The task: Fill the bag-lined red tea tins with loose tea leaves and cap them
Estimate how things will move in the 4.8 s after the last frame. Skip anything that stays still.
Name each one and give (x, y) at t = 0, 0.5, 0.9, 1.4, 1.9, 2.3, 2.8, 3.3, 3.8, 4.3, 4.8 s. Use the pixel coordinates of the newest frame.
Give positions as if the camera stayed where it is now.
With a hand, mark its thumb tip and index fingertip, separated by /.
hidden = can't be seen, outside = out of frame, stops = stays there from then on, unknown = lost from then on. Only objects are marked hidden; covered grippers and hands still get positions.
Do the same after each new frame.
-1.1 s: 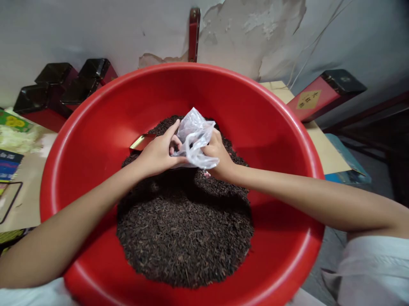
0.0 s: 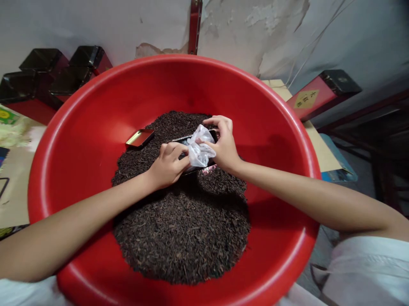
clear plastic liner bag: (199, 147) (186, 148) (185, 147) (184, 143) (190, 143) (192, 143) (191, 142) (192, 141) (194, 143) (180, 136) (178, 142)
open rectangular tea tin: (194, 154) (188, 153) (186, 153) (187, 147) (188, 146) (188, 146) (188, 146) (188, 146) (188, 146) (187, 141) (185, 145)
left hand: (189, 162)/(191, 159) (181, 141)/(178, 144) (185, 148)/(186, 132) (191, 163)/(189, 140) (193, 161)/(191, 140) (193, 161)/(191, 141) (192, 161)/(192, 142) (192, 160)/(192, 140) (191, 162)/(192, 137) (189, 159)/(186, 140) (147, 135)/(140, 137)
right hand: (197, 138)/(201, 130) (191, 152)/(191, 128) (184, 169)/(181, 138) (188, 161)/(188, 137) (205, 134)/(204, 129) (203, 138)/(203, 137) (204, 135)/(202, 138) (206, 131)/(200, 127) (205, 127)/(199, 124) (187, 160)/(178, 134) (178, 165)/(173, 137)

